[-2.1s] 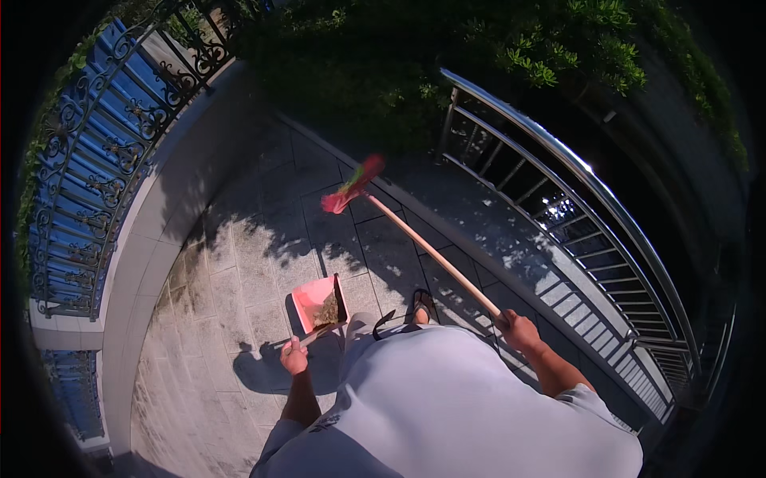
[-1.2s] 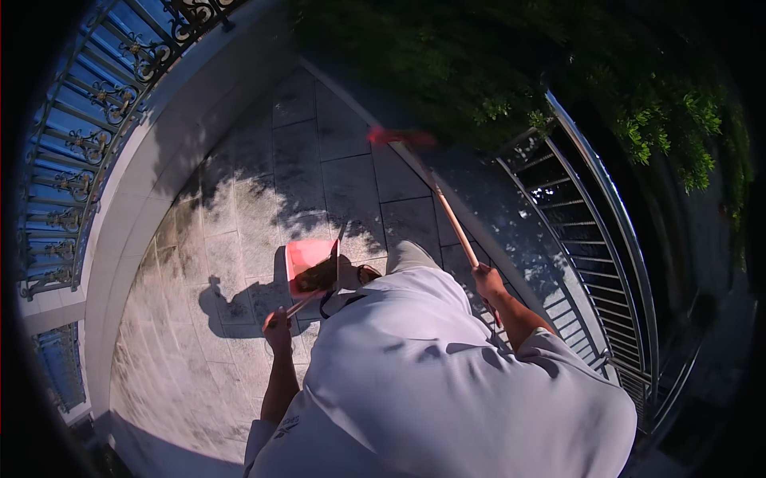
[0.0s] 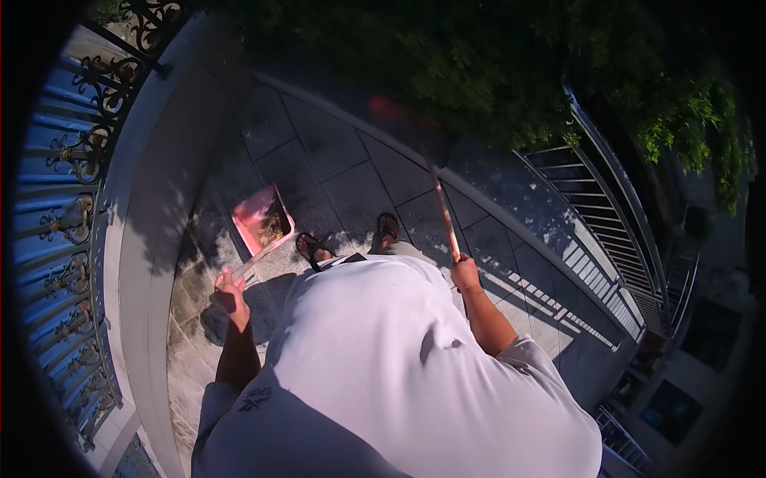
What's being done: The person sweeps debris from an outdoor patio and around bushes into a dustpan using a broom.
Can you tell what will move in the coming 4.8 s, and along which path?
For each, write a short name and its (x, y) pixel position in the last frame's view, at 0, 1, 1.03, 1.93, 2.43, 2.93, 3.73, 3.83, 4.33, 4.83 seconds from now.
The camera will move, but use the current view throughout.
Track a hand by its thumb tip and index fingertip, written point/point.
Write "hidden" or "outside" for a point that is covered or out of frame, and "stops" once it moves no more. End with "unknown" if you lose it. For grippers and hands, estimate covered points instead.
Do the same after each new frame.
pink broom with long wooden handle: (437, 189) (438, 211) (439, 211) (431, 203) (429, 202) (439, 219) (429, 174) (416, 163) (292, 85) (266, 129)
pink long-handled dustpan: (264, 222) (267, 219) (268, 219) (260, 213) (269, 215) (277, 219) (269, 218) (269, 221) (245, 251) (241, 265)
left hand: (220, 268)/(226, 268) (222, 258)/(224, 261) (222, 259)/(225, 262) (217, 256)/(221, 258) (226, 261)/(229, 263) (232, 258)/(235, 261) (226, 265)/(229, 267) (225, 266)/(228, 270) (211, 313)/(214, 312) (216, 311)/(217, 310)
right hand: (453, 252)/(453, 258) (460, 299)/(461, 302) (460, 296)/(461, 300) (446, 267)/(446, 275) (442, 264)/(442, 271) (459, 308)/(463, 309) (467, 240)/(470, 242) (448, 217)/(451, 221) (306, 112)/(304, 119) (287, 178)/(290, 183)

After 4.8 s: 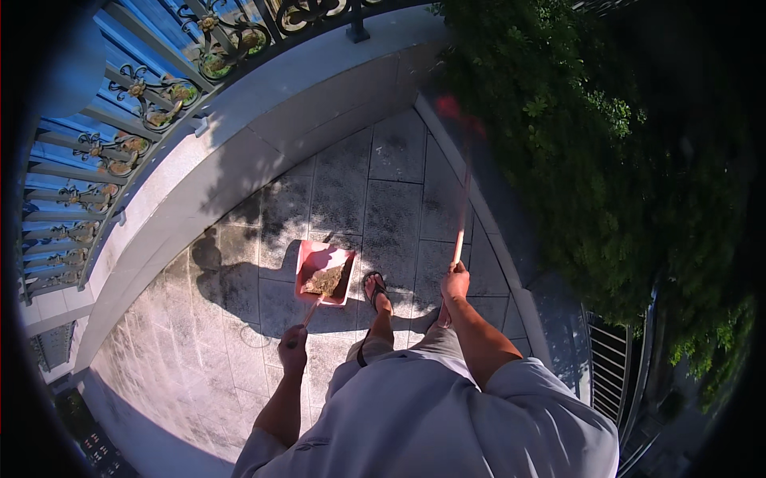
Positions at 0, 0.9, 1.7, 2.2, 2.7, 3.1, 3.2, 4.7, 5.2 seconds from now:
pink broom with long wooden handle: (464, 197) (504, 317) (515, 409) (542, 445) (591, 449) (608, 449) (619, 446) (649, 400) (673, 399)
pink long-handled dustpan: (324, 274) (372, 247) (384, 247) stops
left hand: (306, 327)/(305, 325) (345, 285)/(343, 280) (494, 410)/(516, 405) (526, 467)/(531, 456) outside/(582, 475) outside outside (647, 388)/(646, 384) (646, 389)/(646, 386)
right hand: (457, 257)/(453, 261) (491, 413)/(491, 415) (478, 477)/(481, 476) outside outside outside outside (629, 442)/(630, 440) (645, 430)/(651, 429)

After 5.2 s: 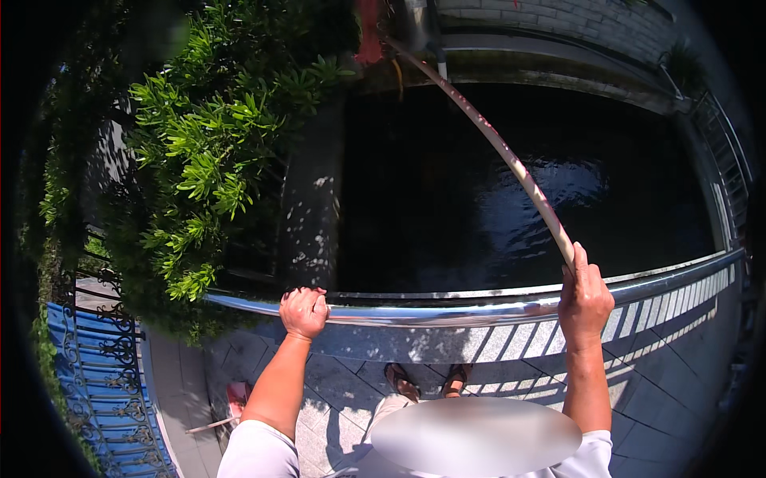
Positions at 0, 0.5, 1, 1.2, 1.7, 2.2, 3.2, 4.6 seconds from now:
pink broom with long wooden handle: (491, 134) (409, 262) (494, 144) (578, 114) (701, 205) (611, 113) (618, 140) (436, 204)
left hand: (322, 298)/(320, 295) (321, 299)/(321, 297) (319, 299)/(319, 298) (320, 299)/(318, 298) (319, 300)/(319, 296) (317, 298)/(318, 294) (319, 300)/(319, 295) (295, 290)/(294, 291)
right hand: (569, 270)/(579, 243) (512, 349)/(517, 324) (550, 270)/(558, 248) (591, 231)/(598, 214) (660, 310)/(668, 304) (613, 232)/(624, 220) (623, 255)/(626, 243) (514, 280)/(515, 265)

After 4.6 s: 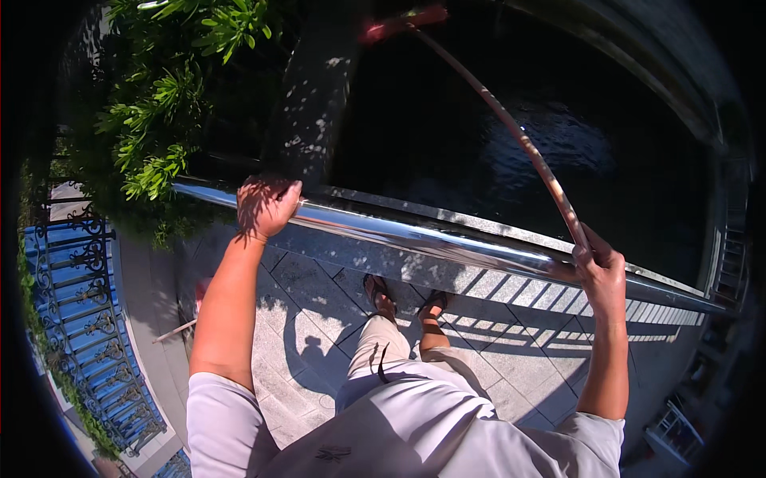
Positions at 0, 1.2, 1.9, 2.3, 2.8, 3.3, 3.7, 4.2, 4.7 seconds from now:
pink broom with long wooden handle: (509, 122) (378, 133) (404, 154) (367, 119) (429, 118) (365, 84) (424, 78) (350, 57) (388, 36)
left hand: (300, 188)/(297, 188) (302, 195)/(300, 186) (297, 196)/(297, 188) (295, 193)/(296, 185) (295, 197)/(295, 187) (292, 206)/(294, 192) (292, 203)/(294, 190) (279, 213)/(282, 202) (292, 200)/(291, 201)
right hand: (576, 243)/(576, 225) (465, 188)/(460, 166) (515, 200)/(509, 182) (447, 152)/(446, 141) (516, 173)/(515, 164) (406, 108)/(411, 111) (484, 130)/(485, 128) (365, 71)/(368, 76) (418, 70)/(421, 73)

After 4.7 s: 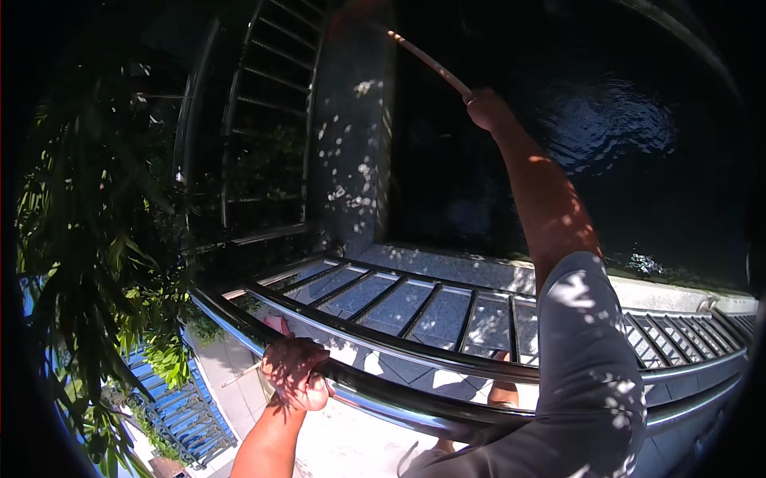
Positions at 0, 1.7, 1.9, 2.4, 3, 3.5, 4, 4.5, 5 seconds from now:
pink broom with long wooden handle: (419, 54) (429, 110) (469, 143) (616, 205) (608, 241) (585, 212) (587, 237) (588, 253) (599, 349)
left hand: (325, 369)/(326, 354) (321, 363)/(322, 350) (319, 362)/(323, 352) (319, 346)/(321, 335) (329, 355)/(331, 340) (328, 354)/(327, 339) stops
right hand: (470, 96)/(474, 98) (511, 173)/(510, 157) (558, 222)/(553, 207) (690, 354)/(696, 324) (676, 367)/(685, 339) (669, 323)/(675, 297) (674, 339)/(676, 314) (669, 426)/(674, 401) outside/(641, 470)

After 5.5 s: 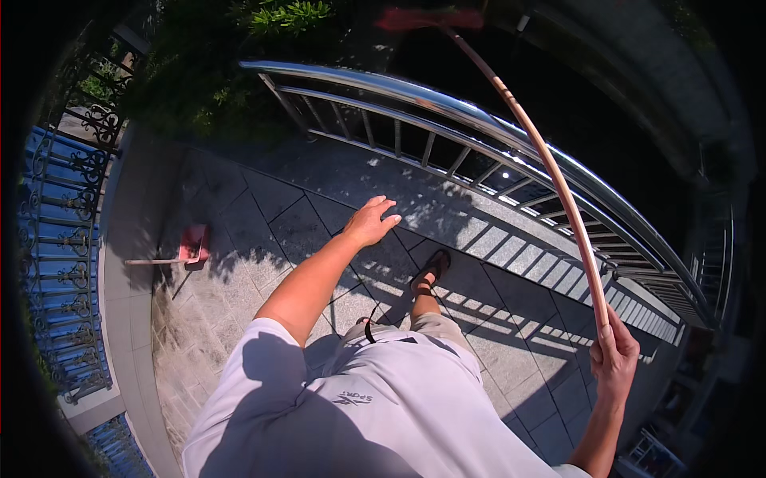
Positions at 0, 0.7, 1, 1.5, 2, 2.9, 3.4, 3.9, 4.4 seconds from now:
pink broom with long wooden handle: (541, 149) (460, 281) (260, 328) (102, 250) (87, 119) (96, 91) (94, 131) (129, 229) (125, 243)
pink long-handled dustpan: (194, 246) (194, 246) (194, 246) (194, 246) (194, 246) (170, 241) (165, 244) (151, 287) (172, 348)
left hand: (394, 220)/(389, 202) (313, 361)/(309, 350) (306, 405)/(304, 402) (264, 395)/(263, 387) (182, 354)/(186, 355) (140, 262)/(142, 271) (128, 261)/(133, 265) (123, 319)/(127, 319) (136, 368)/(141, 365)
right hand: (603, 329)/(603, 308) outside/(527, 464) (424, 456)/(425, 432) (160, 316)/(161, 294) (108, 139)/(114, 145) (108, 97)/(103, 108) (99, 180)/(99, 188) (128, 200)/(127, 197) (118, 223)/(115, 221)

